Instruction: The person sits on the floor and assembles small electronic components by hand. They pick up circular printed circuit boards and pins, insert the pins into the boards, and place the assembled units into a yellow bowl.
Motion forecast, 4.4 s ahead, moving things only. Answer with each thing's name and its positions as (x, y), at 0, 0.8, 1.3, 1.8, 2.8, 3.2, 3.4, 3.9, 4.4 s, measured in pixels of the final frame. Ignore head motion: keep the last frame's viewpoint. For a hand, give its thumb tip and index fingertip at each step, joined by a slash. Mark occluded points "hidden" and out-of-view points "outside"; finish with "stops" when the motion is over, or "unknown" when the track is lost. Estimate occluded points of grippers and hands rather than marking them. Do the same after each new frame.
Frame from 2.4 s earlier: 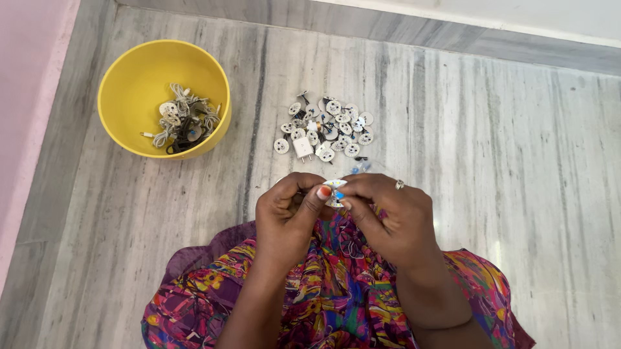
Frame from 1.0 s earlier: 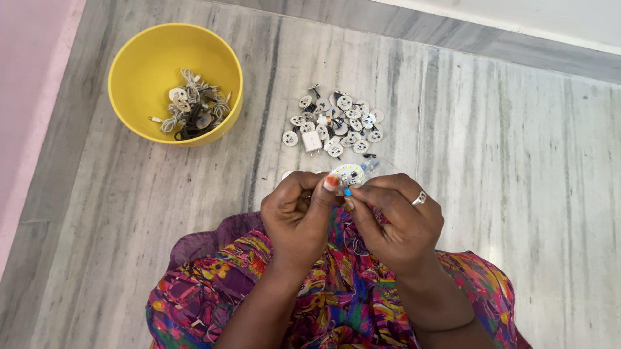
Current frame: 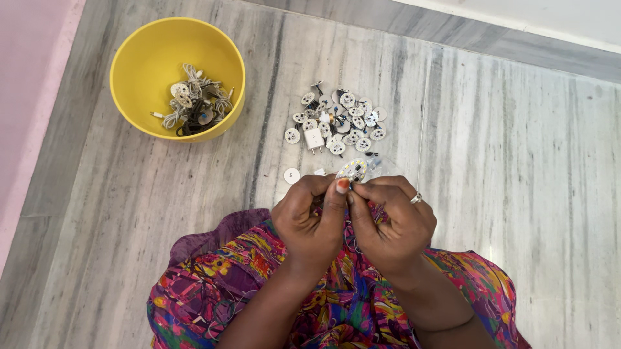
small blue capacitor: (350, 186) (358, 180) (363, 177) (359, 168) (366, 179) (368, 178) (364, 176) (361, 179) (362, 183)
left hand: (341, 181)/(338, 186) (347, 183)/(343, 186) (334, 170)/(337, 175) (336, 168)/(336, 179) (349, 174)/(346, 175) (355, 178)/(353, 172) (353, 177)/(352, 170) stops
right hand: (353, 189)/(361, 185) (361, 189)/(370, 184) (369, 180)/(375, 174) (367, 170)/(370, 165) (374, 182)/(377, 173) (378, 179)/(379, 174) (373, 178)/(377, 176) (368, 181)/(373, 178) (370, 184)/(373, 176)

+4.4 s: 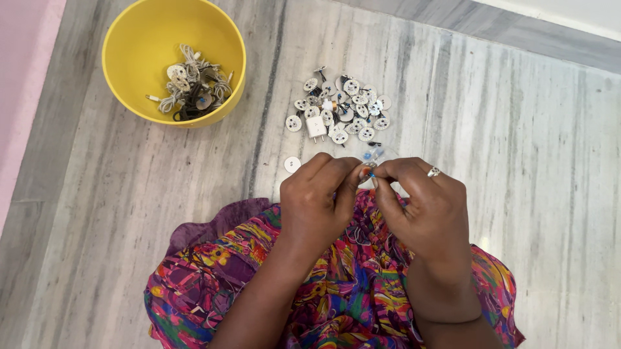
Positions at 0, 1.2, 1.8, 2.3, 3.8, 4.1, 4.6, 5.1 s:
round white LED circuit board: (368, 170) (365, 163) (354, 157) (353, 154) (351, 154) (349, 152) (325, 134) (305, 130)
small blue capacitor: (372, 174) (366, 173) (360, 171) (354, 168) (354, 164) (354, 160) (328, 144) (306, 137)
left hand: (360, 166)/(359, 165) (357, 160)/(354, 158) (349, 156)/(346, 156) (343, 152)/(339, 155) (335, 144)/(339, 150) (337, 145)/(340, 146) (312, 129)/(316, 133) (287, 124)/(293, 125)
right hand: (380, 176)/(383, 168) (375, 179)/(378, 170) (361, 176)/(363, 170) (359, 171)/(366, 164) (363, 151)/(359, 137) (363, 147)/(360, 137) (374, 132)/(377, 125) (325, 178)/(327, 179)

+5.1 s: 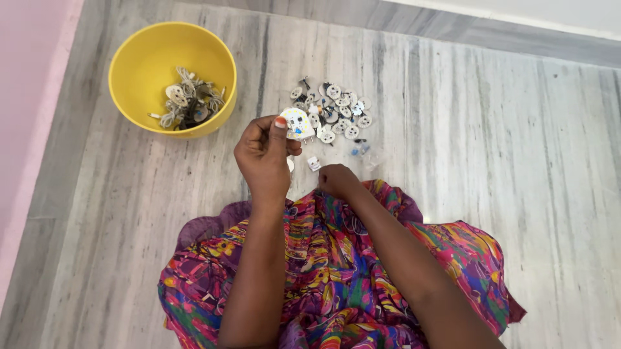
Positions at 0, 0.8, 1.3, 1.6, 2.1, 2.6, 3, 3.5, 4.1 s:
round white LED circuit board: (295, 124) (305, 129) (333, 140) (352, 146) (365, 152) (371, 159) (367, 156) (353, 142) (355, 138)
small blue capacitor: (297, 131) (303, 133) (322, 146) (338, 156) (351, 158) (364, 160) (356, 151) (346, 140) (437, 169)
left hand: (279, 119)/(284, 121) (292, 122)/(295, 125) (326, 128)/(329, 137) (342, 135)/(341, 142) (363, 144)/(358, 149) (368, 147)/(368, 136) (358, 142)/(361, 148) (348, 147)/(345, 126) (352, 144)/(348, 124)
right hand: (320, 180)/(322, 181) (332, 167)/(332, 165) (352, 139)/(349, 129) (380, 151)/(369, 139) (368, 156)/(370, 149) (377, 149)/(377, 146) (381, 145)/(379, 141) (384, 140)/(382, 136) (375, 146)/(376, 142)

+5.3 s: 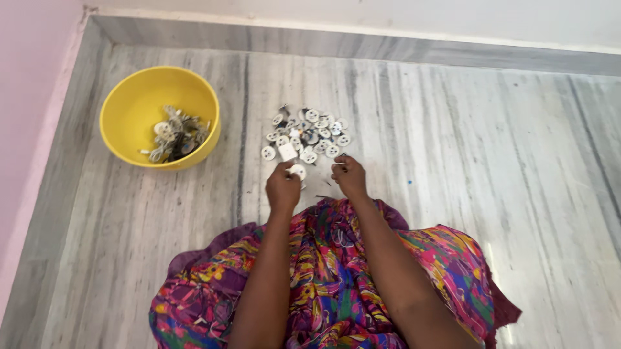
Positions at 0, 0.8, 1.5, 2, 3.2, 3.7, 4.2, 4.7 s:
round white LED circuit board: (297, 173) (283, 187) (285, 188) (324, 156) (354, 182) (352, 182) (328, 168) (357, 144)
small blue capacitor: (409, 181) hidden hidden (343, 156) (361, 188) (358, 192) (335, 171) (361, 146)
left hand: (293, 175)/(290, 163) (278, 191)/(276, 183) (284, 192)/(280, 187) (317, 159)/(314, 146) (357, 197)/(344, 168) (342, 191)/(340, 174) (326, 172)/(315, 151) (320, 235)/(321, 233)
right hand: (333, 165)/(335, 160) (385, 169)/(384, 167) (374, 144)/(376, 137) (349, 160)/(347, 151) (364, 189)/(366, 180) (359, 191)/(365, 182) (338, 171)/(338, 165) (365, 148)/(367, 141)

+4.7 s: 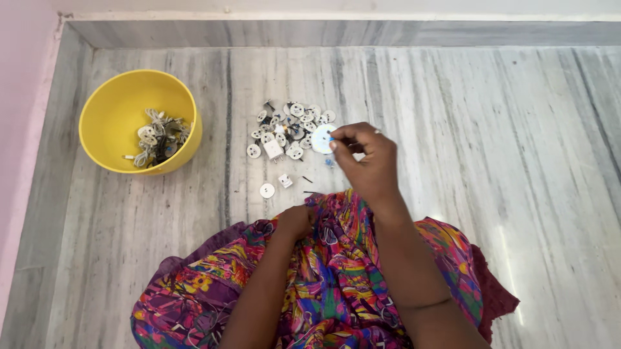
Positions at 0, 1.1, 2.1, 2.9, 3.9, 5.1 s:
round white LED circuit board: (324, 139) (312, 163) (298, 161) (299, 167) (302, 170) (297, 174)
small blue capacitor: (332, 140) hidden (301, 166) (300, 171) (303, 172) hidden
left hand: (310, 228)/(311, 225) (280, 174)/(276, 169) (296, 175)/(295, 165) (295, 183)/(294, 173) (294, 180)/(295, 169) (296, 181)/(285, 182)
right hand: (333, 142)/(334, 135) (313, 161)/(314, 159) (305, 170)/(307, 160) (304, 174)/(306, 168) (309, 172)/(310, 168) (311, 179)/(305, 168)

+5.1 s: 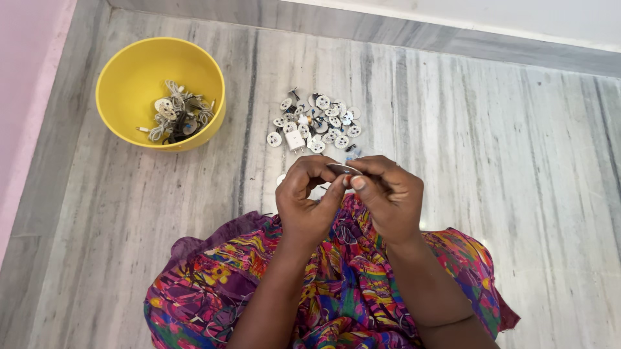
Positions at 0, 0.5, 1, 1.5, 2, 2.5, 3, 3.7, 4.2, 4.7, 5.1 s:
left hand: (343, 177)/(332, 177) (341, 179)/(344, 171) (342, 171)/(342, 162) (343, 173)/(346, 168) (343, 176)/(345, 171) (342, 178)/(342, 172) stops

